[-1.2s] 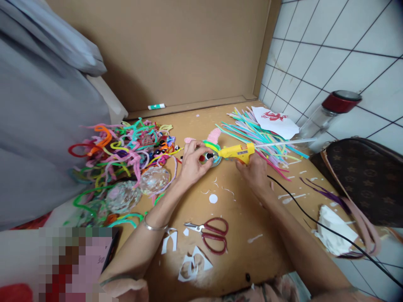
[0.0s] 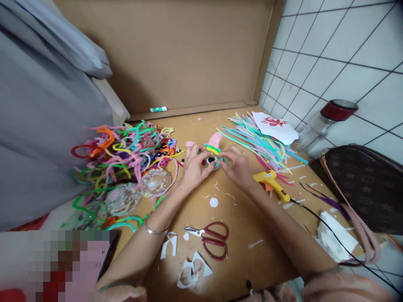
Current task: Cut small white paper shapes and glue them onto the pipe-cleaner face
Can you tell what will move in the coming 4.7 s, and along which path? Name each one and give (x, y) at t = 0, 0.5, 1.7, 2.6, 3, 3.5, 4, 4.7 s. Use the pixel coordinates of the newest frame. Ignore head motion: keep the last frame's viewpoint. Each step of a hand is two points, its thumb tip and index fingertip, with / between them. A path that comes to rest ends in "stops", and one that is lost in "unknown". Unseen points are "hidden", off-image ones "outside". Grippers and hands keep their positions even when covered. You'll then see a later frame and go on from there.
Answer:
left hand: (214, 162)/(214, 157) (215, 161)/(215, 157) (215, 162)/(215, 156) (213, 160)/(216, 151) (212, 159)/(216, 153) (212, 158)/(214, 154) (211, 155)/(215, 154) (211, 164)/(205, 151)
right hand: (220, 160)/(217, 158) (218, 160)/(216, 159) (219, 158)/(216, 160) (221, 159)/(223, 148) (221, 160)/(222, 149) (221, 161)/(221, 153) (233, 153)/(229, 154) (224, 164)/(223, 150)

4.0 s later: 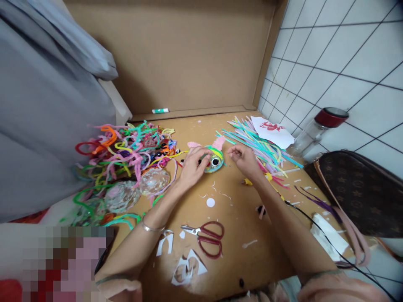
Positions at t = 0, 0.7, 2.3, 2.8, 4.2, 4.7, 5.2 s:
left hand: (209, 156)/(213, 155) (208, 165)/(204, 152) (211, 172)/(207, 155) (212, 172)/(208, 156) unknown
right hand: (230, 155)/(227, 156) (222, 165)/(221, 152) (228, 162)/(221, 158) (227, 160)/(222, 158) (233, 163)/(228, 149) (232, 160)/(227, 151) (231, 163)/(225, 152)

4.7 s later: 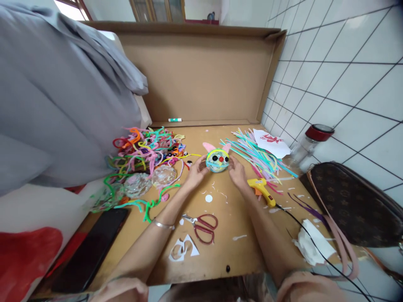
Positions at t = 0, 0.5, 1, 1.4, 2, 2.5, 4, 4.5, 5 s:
small white paper circle: (208, 198) (208, 198) (208, 198) (208, 198) (208, 198) (208, 197) (203, 185) stops
left hand: (211, 168)/(208, 157) (211, 170)/(206, 161) (211, 171)/(206, 160) (212, 170)/(205, 159) (210, 170)/(206, 159) (198, 163)/(199, 156) (203, 186)/(202, 187) stops
right hand: (231, 164)/(227, 156) (229, 166)/(225, 156) (229, 169)/(226, 158) (230, 169)/(226, 157) (231, 165)/(226, 157) (211, 197)/(208, 198) (200, 187)/(204, 184) stops

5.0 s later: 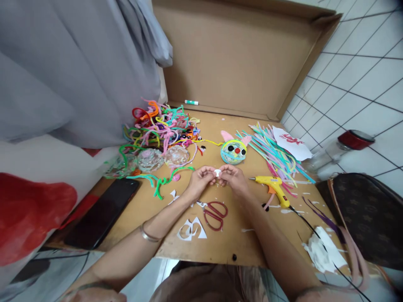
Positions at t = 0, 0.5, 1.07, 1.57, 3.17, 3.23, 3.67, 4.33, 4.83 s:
small white paper circle: (218, 173) (216, 173) (217, 177) (222, 187) stops
left hand: (218, 174)/(216, 173) (217, 170)/(215, 175) (217, 176)/(217, 175) (218, 181)/(221, 182) unknown
right hand: (218, 174)/(220, 173) (216, 171)/(220, 176) (217, 175)/(219, 181) (227, 183)/(224, 189) (239, 161)/(243, 154) (239, 161)/(243, 154) (238, 162)/(243, 154) (236, 159)/(247, 149) (236, 159)/(245, 151)

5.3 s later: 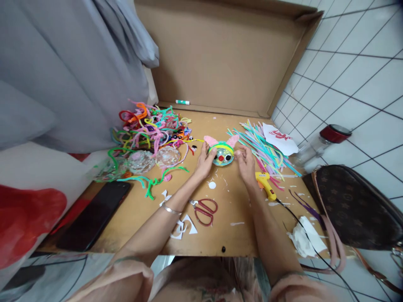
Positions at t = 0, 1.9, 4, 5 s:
pipe-cleaner face with pink ears: (221, 154) (235, 147) (221, 154) (220, 154)
left hand: (214, 148)/(208, 140) (215, 153)/(221, 153) (218, 155)/(212, 146) (206, 168)/(210, 165)
right hand: (238, 152)/(238, 148) (230, 151)/(253, 139) (219, 161)/(239, 143) (213, 185)/(211, 183)

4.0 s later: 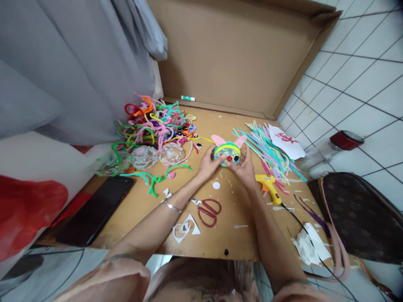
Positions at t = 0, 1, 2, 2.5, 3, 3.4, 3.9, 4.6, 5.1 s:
small white paper circle: (216, 185) (217, 183) (221, 177) (218, 176) (218, 176) (218, 174) (219, 175) (220, 176) hidden
left hand: (224, 155)/(218, 145) (212, 168)/(215, 165) (220, 177)/(218, 176) (219, 174)/(216, 175) (218, 174)/(216, 174) (219, 177)/(217, 174) (220, 175)/(217, 176) (217, 176)/(219, 177) (216, 177)/(221, 176)
right hand: (226, 162)/(245, 144) (217, 186)/(215, 183) (216, 178)/(220, 177) (220, 178)/(219, 177) (220, 178)/(217, 177) (217, 176)/(218, 179) (218, 176)/(219, 178) (218, 176)/(218, 181) (218, 176)/(216, 181)

